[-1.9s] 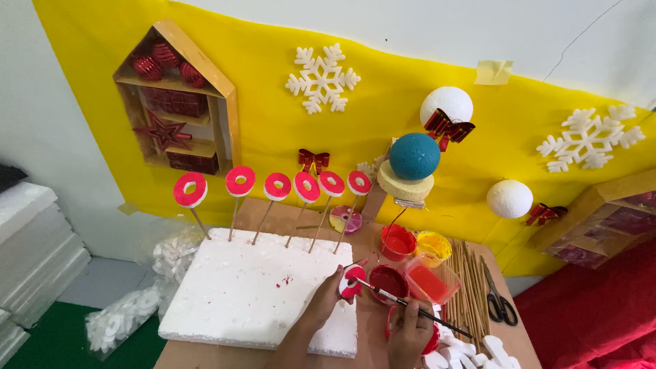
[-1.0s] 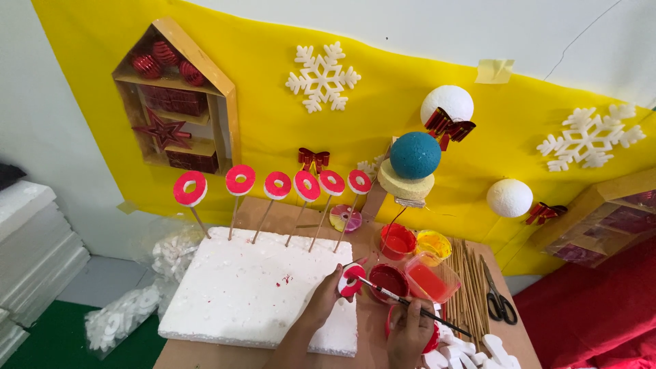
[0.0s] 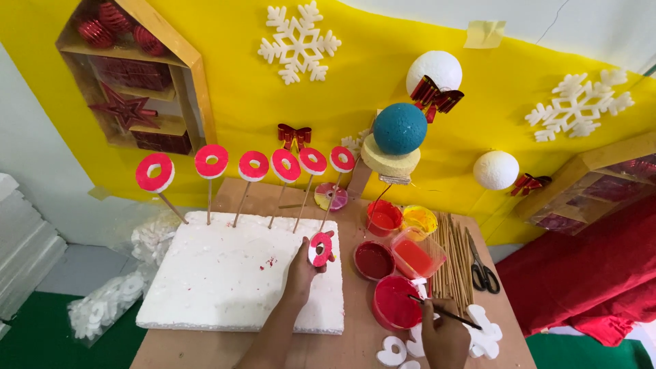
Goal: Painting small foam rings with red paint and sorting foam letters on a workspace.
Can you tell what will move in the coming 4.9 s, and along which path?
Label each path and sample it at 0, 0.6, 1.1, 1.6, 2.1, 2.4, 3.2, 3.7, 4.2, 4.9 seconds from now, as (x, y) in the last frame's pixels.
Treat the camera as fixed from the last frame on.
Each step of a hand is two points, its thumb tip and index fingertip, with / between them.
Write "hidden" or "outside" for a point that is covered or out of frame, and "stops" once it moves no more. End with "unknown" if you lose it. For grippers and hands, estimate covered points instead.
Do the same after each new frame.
black-handled paintbrush: (441, 310) (433, 308) (430, 308) (425, 309) (389, 265) (383, 268) stops
left hand: (305, 235)/(331, 234) (307, 237)/(328, 239) (307, 237)/(330, 239) (307, 239)/(321, 243) (304, 236)/(318, 240) (303, 237)/(325, 242) (304, 237)/(328, 249) (305, 238)/(328, 244) (305, 238)/(331, 244) (305, 238)/(334, 243)
right hand: (429, 305)/(431, 307) (420, 300)/(423, 303) (417, 300)/(420, 303) (418, 307)/(415, 295) (387, 263)/(381, 259) (380, 264)/(379, 265) stops

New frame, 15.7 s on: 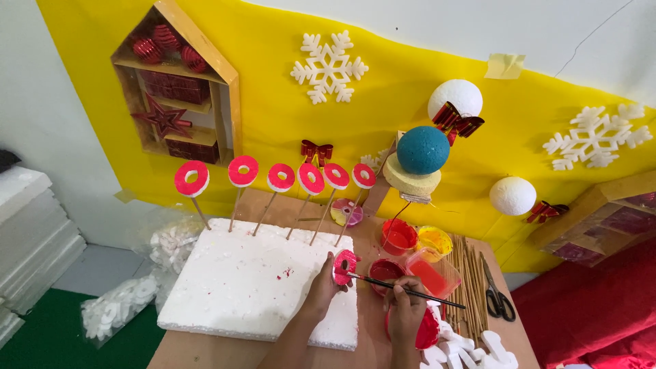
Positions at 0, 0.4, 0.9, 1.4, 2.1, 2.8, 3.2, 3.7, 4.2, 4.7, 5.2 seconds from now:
right hand: (397, 283)/(396, 285) (400, 283)/(399, 286) (404, 285)/(405, 286) (403, 288)/(405, 288) (398, 286)/(399, 289) (405, 278)/(403, 281) (408, 278)/(407, 280) stops

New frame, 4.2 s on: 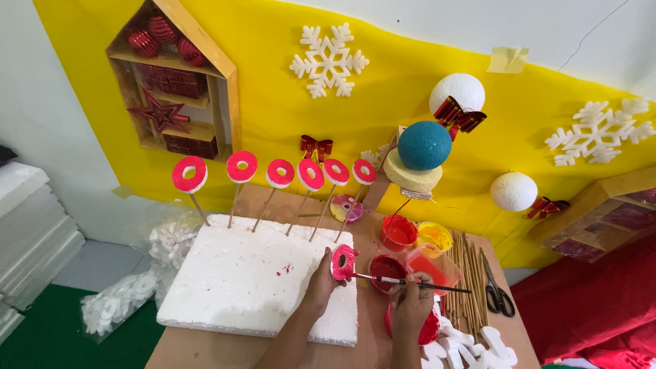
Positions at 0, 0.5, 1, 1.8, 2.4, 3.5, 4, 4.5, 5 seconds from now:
red-painted foam ring: (342, 262) (343, 263) (346, 264) (352, 269) stops
left hand: (328, 248)/(357, 252) (329, 248)/(357, 254) (332, 250)/(353, 256) (340, 255)/(359, 262) (343, 257)/(359, 261) (339, 253)/(363, 257) stops

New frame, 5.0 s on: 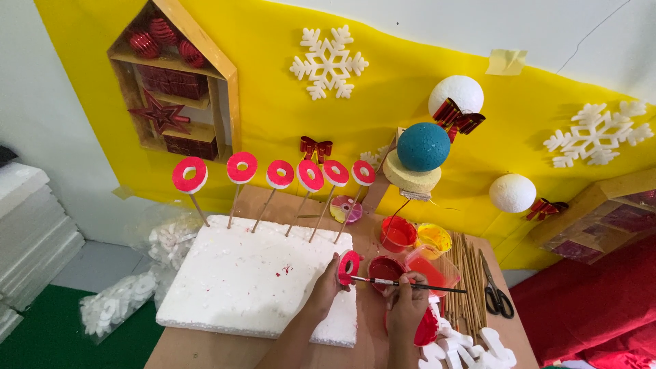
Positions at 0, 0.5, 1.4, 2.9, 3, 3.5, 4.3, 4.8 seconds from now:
black-handled paintbrush: (406, 284) (407, 284) (408, 285) (410, 284) (413, 286) (416, 285) stops
right hand: (405, 276)/(404, 278) (406, 276)/(405, 279) (406, 277)/(406, 280) (409, 276)/(407, 279) (413, 278)/(414, 281) (418, 278)/(415, 281) (423, 281)/(420, 282) (425, 281)/(422, 284)

